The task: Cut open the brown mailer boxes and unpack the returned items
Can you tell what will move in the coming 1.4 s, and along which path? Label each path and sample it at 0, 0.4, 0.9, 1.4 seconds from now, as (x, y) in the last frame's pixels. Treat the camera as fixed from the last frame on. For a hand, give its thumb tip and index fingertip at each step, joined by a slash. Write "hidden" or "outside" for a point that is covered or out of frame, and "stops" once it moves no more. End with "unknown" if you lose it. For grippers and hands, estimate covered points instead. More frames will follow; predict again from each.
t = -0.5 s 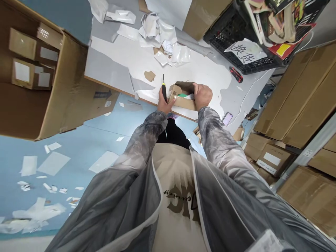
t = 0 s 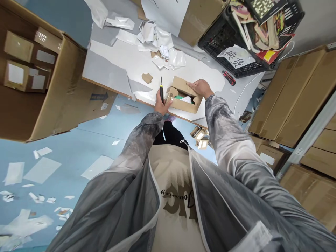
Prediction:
small brown cardboard mailer box: (184, 96) (182, 95) (183, 109) (178, 113)
black and yellow utility knife: (162, 91) (161, 91) (166, 78) hidden
left hand: (171, 92)/(156, 84) (173, 93)/(159, 84) (181, 98)/(163, 80) unknown
right hand: (184, 82)/(192, 90) (185, 90)/(187, 86) (184, 101)/(190, 96) (185, 91)/(186, 95)

